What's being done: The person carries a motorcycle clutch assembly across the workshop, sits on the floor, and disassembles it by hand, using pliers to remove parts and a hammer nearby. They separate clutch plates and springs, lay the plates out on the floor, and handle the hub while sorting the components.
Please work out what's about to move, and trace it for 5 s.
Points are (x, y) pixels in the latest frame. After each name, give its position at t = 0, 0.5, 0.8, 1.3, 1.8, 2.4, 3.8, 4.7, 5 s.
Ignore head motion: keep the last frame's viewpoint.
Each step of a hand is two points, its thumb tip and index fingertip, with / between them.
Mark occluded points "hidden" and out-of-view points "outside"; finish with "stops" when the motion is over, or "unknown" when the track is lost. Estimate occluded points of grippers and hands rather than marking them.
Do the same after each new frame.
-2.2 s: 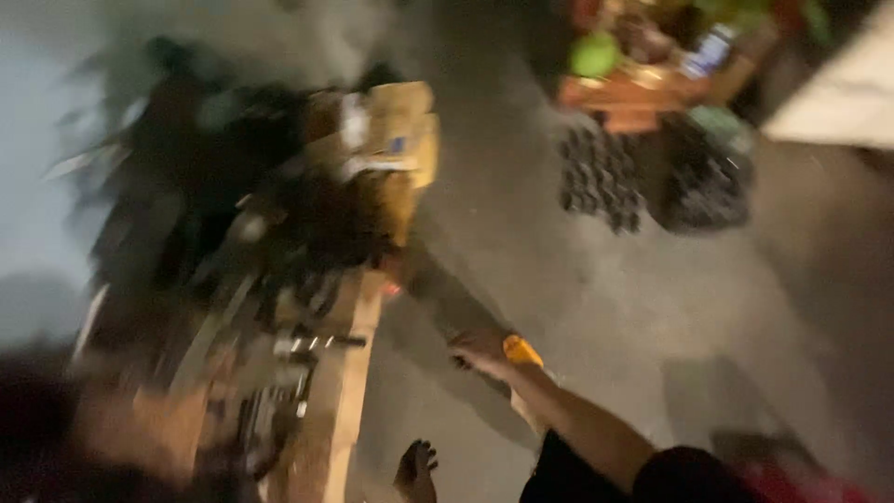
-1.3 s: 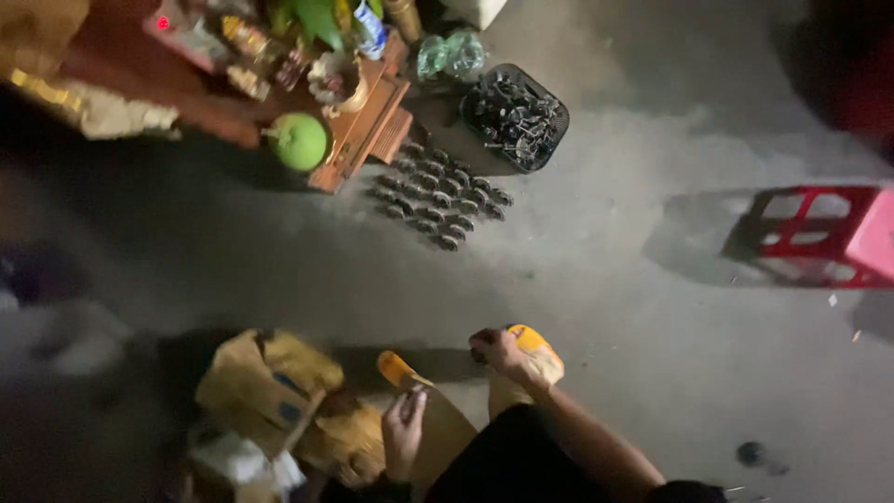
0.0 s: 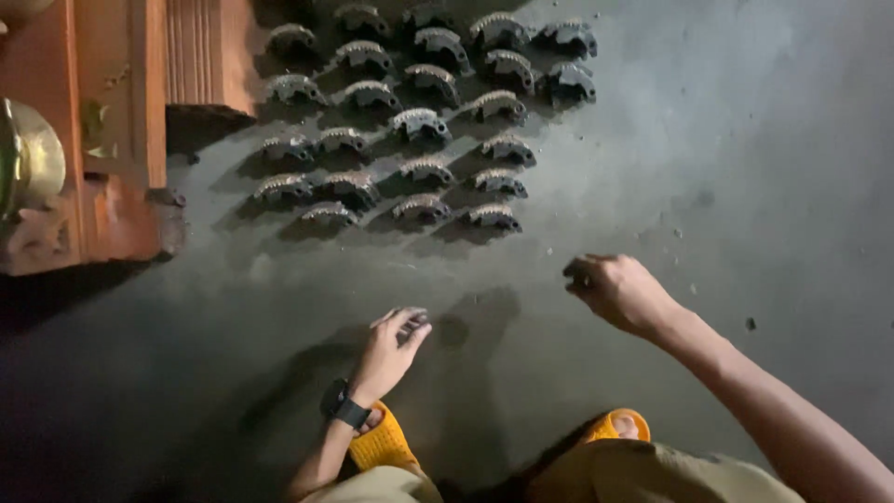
small dark metal parts: (411, 326) (468, 353) (462, 361) (447, 353) (449, 339) (439, 339) (445, 333) (442, 332) (436, 333)
left hand: (428, 328)/(425, 315) (477, 358)/(476, 344) (475, 365)/(477, 356) (461, 352)/(465, 346) (462, 337)/(467, 330) (453, 340)/(457, 331) (456, 331)/(461, 325) (452, 329)/(457, 322) (447, 328)/(454, 320)
right hand: (571, 290)/(570, 278) (548, 223)/(548, 211) (511, 228)/(509, 211) (442, 221)/(424, 195) (423, 157)/(412, 126) (430, 220)/(414, 186) (436, 167)/(417, 143) (418, 145)/(418, 128) (425, 166)/(415, 146)

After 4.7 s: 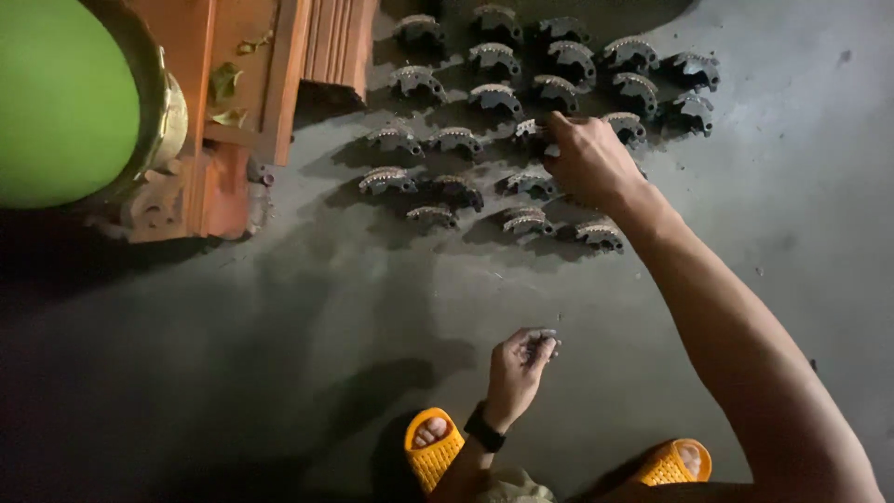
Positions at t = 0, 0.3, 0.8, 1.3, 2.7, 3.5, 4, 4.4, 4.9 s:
stack of curved clutch shoes: (529, 183) (529, 183) (525, 173) (497, 342) (481, 345) (574, 216) hidden hidden hidden
stack of curved clutch shoes: (527, 222) (527, 222) (527, 222) (527, 222) (525, 181) (603, 175) hidden hidden hidden
left hand: (550, 343)/(553, 336) (547, 341)/(551, 333) (544, 338)/(546, 331) (509, 338)/(511, 323) (483, 359)/(492, 332) (565, 236)/(572, 225) unknown
right hand: (544, 155)/(546, 139) (537, 177)/(530, 155) (533, 186)/(524, 167) (527, 373)/(501, 357) (527, 196)/(518, 167) (631, 276)/(623, 223) unknown

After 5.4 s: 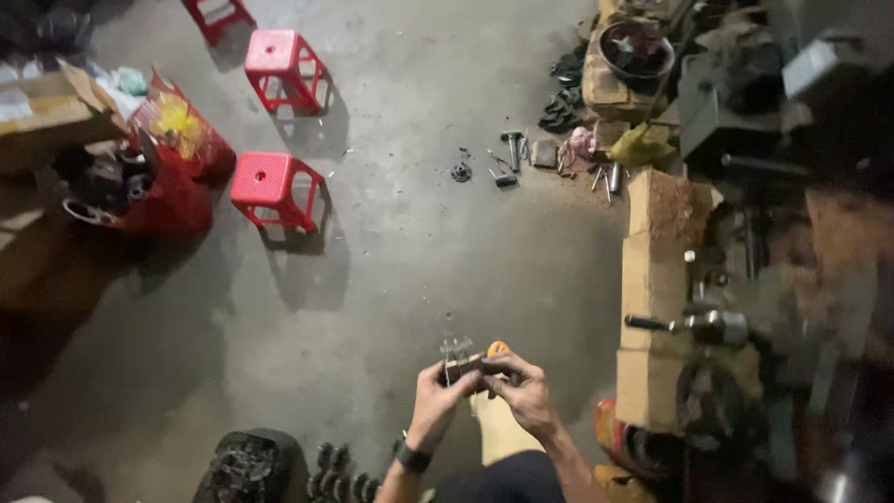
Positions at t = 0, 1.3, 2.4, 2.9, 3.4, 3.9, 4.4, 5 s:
stack of curved clutch shoes: (461, 363) (429, 192) (434, 152) (434, 152) (434, 152) (432, 154) (434, 153) (437, 144)
small dark metal parts: hidden hidden hidden hidden hidden (471, 186) (471, 184) (485, 168)
left hand: (475, 375)/(477, 365) (426, 200)/(424, 196) (453, 179)/(453, 169) (458, 189)/(457, 188) (458, 187)/(459, 182) (431, 169)/(423, 146) (437, 167)/(432, 151) (433, 147)/(438, 147)
right hand: (486, 381)/(481, 368) (476, 208)/(477, 205) (461, 191)/(461, 188) (459, 195)/(459, 193) (464, 189)/(466, 182) (465, 186)/(469, 183) (468, 182)/(470, 181) (481, 168)/(480, 167)

